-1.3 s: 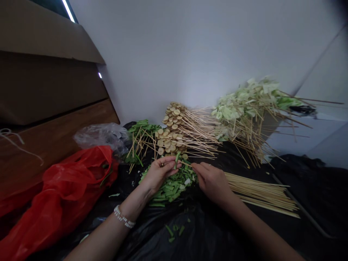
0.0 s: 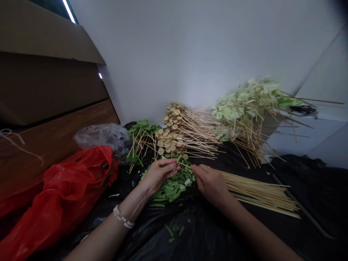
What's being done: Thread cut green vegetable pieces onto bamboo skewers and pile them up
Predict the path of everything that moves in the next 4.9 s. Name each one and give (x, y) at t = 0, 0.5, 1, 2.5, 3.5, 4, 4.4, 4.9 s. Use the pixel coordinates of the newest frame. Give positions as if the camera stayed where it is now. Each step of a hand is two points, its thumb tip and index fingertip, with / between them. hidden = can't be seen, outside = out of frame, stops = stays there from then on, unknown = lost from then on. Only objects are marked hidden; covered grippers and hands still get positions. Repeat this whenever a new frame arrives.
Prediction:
green vegetable piece: (178, 160) (179, 161) (185, 168) (191, 164) stops
left hand: (177, 165)/(177, 161) (178, 166)/(177, 163) (184, 172)/(183, 170) (172, 175)/(173, 174) (174, 172)/(177, 168) (171, 160)/(173, 157) (174, 169)/(175, 161) (175, 180)/(178, 178)
right hand: (197, 172)/(189, 168) (195, 173)/(189, 171) (193, 175)/(187, 175) (197, 171)/(191, 169) stops

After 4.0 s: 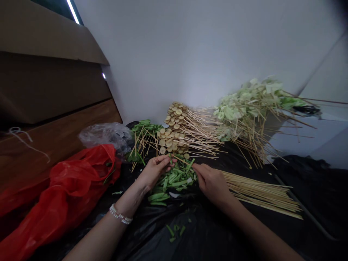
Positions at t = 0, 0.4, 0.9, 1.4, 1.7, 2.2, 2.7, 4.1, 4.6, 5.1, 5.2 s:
green vegetable piece: hidden hidden hidden (172, 158) (172, 157) (172, 157) (174, 158) (190, 161) (190, 161) (187, 165) (187, 165)
green vegetable piece: hidden hidden hidden hidden hidden hidden hidden hidden (174, 162) (169, 155) (170, 155)
left hand: (173, 159)/(175, 156) (176, 168)/(177, 160) (177, 179)/(180, 177) (173, 160)/(174, 159) (171, 159)/(175, 158) (173, 159)/(175, 159) (175, 161)/(177, 163) (182, 188)/(180, 185) (176, 164)/(175, 163) (170, 158)/(170, 158) (170, 158)/(170, 158)

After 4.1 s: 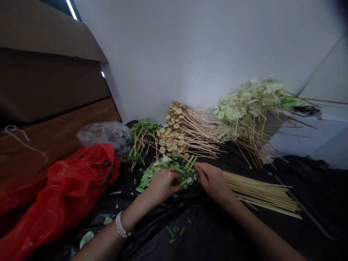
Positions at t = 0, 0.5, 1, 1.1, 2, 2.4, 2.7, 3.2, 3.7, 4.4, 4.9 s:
bamboo skewer: (196, 165) (196, 165) (192, 169) (192, 169) (191, 172) (190, 172) (191, 169) (195, 166) (195, 166) (192, 169) (192, 170)
green vegetable piece: (193, 162) (194, 162) (189, 167) (190, 167) (188, 169) (188, 170) (189, 167) (193, 163) (193, 163) (190, 167) (190, 167)
green vegetable piece: (190, 161) (190, 161) (187, 165) (187, 165) (186, 167) (185, 168) (186, 165) (190, 161) (190, 161) (187, 165) (187, 166)
green vegetable piece: hidden (174, 162) (169, 154) (170, 154) (174, 157) (182, 168) (183, 164) (188, 159) (188, 160) (184, 164) (185, 164)
left hand: (182, 188)/(180, 185) (176, 164)/(175, 163) (170, 158)/(169, 157) (170, 158)/(170, 157) (174, 161)/(172, 161) (181, 167)/(180, 168) (178, 163)/(180, 165) (170, 179)/(171, 174) (174, 167)/(178, 164) (172, 160)/(171, 157) (171, 160)/(169, 156)
right hand: (198, 168)/(192, 167) (198, 169)/(191, 167) (194, 173)/(189, 174) (194, 173)/(189, 175) (193, 175)/(187, 175) (192, 176)/(185, 176) (194, 173)/(187, 173) (197, 170)/(191, 168) (197, 170)/(191, 168) (194, 173)/(189, 175) (194, 173)/(189, 175)

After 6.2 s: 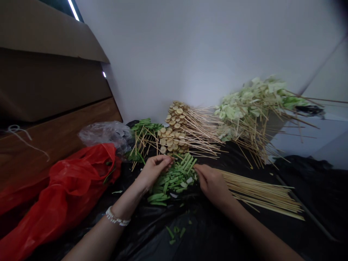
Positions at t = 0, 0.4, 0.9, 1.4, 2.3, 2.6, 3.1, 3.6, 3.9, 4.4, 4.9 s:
green vegetable piece: (193, 164) (195, 163) (195, 162) (191, 166) (190, 168) stops
green vegetable piece: (191, 162) (192, 161) (192, 159) (189, 164) (188, 167) stops
green vegetable piece: (188, 159) (190, 158) (190, 158) (186, 163) (185, 165) stops
green vegetable piece: (185, 158) (187, 157) (187, 157) (184, 161) (183, 163) (183, 163) (183, 164) stops
green vegetable piece: hidden hidden (175, 164) (171, 157) (172, 157) (172, 157) (174, 159) (174, 159) (175, 160) (177, 162) (179, 165)
left hand: (174, 160)/(175, 160) (172, 181)/(172, 179) (175, 166)/(176, 163) (171, 158)/(171, 157) (172, 160)/(172, 157) (172, 161)/(171, 160) (173, 162)/(173, 161) (175, 163)/(174, 162) (175, 163)/(175, 163) (177, 164)/(177, 165) (179, 167)/(178, 169)
right hand: (197, 171)/(191, 170) (198, 169)/(192, 168) (199, 169)/(192, 168) (195, 174)/(189, 173) (194, 175)/(189, 177) (194, 175)/(189, 177) (195, 176)/(189, 176) (195, 176)/(189, 178) (198, 177)/(190, 174) (197, 177)/(189, 176) (193, 176)/(188, 180)

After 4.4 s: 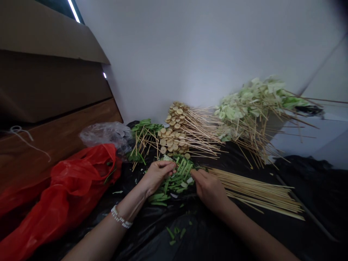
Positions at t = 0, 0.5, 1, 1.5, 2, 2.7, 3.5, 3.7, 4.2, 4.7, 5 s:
bamboo skewer: (192, 172) (191, 173) (196, 167) (198, 165) (194, 169) (193, 170) (192, 172) (192, 172) (199, 165) stops
green vegetable piece: (190, 169) (189, 170) (194, 164) (196, 162) (192, 166) (191, 168) (190, 169) (190, 169) (197, 162) stops
green vegetable piece: (188, 167) (187, 169) (192, 162) (194, 160) (190, 164) (189, 165) (188, 167) (188, 168) (194, 159) stops
green vegetable piece: (185, 166) (184, 167) (190, 161) (192, 158) (188, 162) (187, 164) (186, 166) (186, 166) (192, 158) stops
green vegetable piece: (183, 164) (182, 166) (188, 159) (189, 156) (185, 161) (184, 162) (183, 164) (183, 165) (190, 157) stops
green vegetable piece: (177, 162) (180, 165) (185, 158) (187, 155) (183, 160) (182, 161) (181, 163) (181, 163) (188, 155) stops
green vegetable piece: hidden hidden hidden (174, 163) (173, 156) (173, 155) (178, 162) (179, 162) (186, 154) stops
left hand: (177, 165)/(177, 166) (179, 168)/(178, 169) (175, 182)/(176, 179) (176, 166)/(176, 167) (172, 160)/(171, 158) (171, 160)/(171, 157) (175, 165)/(173, 161) (177, 166)/(175, 164) (178, 172)/(184, 168) (178, 171)/(179, 166) (179, 167)/(177, 166)
right hand: (197, 177)/(189, 176) (194, 176)/(188, 180) (198, 170)/(192, 170) (200, 169)/(193, 167) (196, 172)/(191, 174) (195, 174)/(190, 176) (194, 176)/(188, 178) (194, 176)/(188, 177) (201, 168)/(194, 166) stops

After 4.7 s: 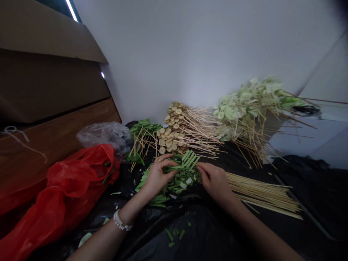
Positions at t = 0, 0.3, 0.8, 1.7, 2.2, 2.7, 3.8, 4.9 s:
bamboo skewer: (198, 165) (196, 165) (192, 170) (191, 172) (191, 173) (190, 174) (196, 166) (191, 172)
green vegetable piece: (196, 162) (195, 162) (190, 167) (189, 169) (189, 170) (188, 171) (194, 163) (189, 169)
green vegetable piece: (194, 159) (193, 160) (188, 166) (187, 167) (187, 169) (186, 169) (192, 162) (187, 167)
green vegetable piece: (191, 158) (190, 159) (186, 165) (185, 166) (185, 168) (184, 168) (189, 160) (185, 166)
green vegetable piece: (189, 157) (188, 157) (184, 163) (183, 164) (182, 166) (182, 166) (187, 159) (183, 165)
green vegetable piece: (188, 155) (186, 156) (182, 162) (181, 163) (180, 165) (179, 166) (186, 158) (181, 163)
green vegetable piece: (185, 154) (184, 155) (179, 160) (179, 161) (178, 163) (177, 164) (183, 156) (178, 162)
green vegetable piece: (175, 168) (175, 165) (171, 157) (172, 158) (174, 163) (175, 165) (181, 155) (176, 161)
left hand: (177, 171)/(178, 166) (178, 167)/(176, 166) (173, 161)/(172, 159) (172, 162)/(170, 159) (173, 165)/(171, 162) (176, 166)/(174, 164) (172, 163)/(173, 160) (171, 160)/(172, 157)
right hand: (200, 169)/(193, 167) (199, 169)/(193, 168) (194, 174)/(189, 177) (193, 176)/(189, 179) (193, 177)/(188, 179) (192, 178)/(188, 183) (198, 170)/(192, 169) (193, 176)/(189, 179)

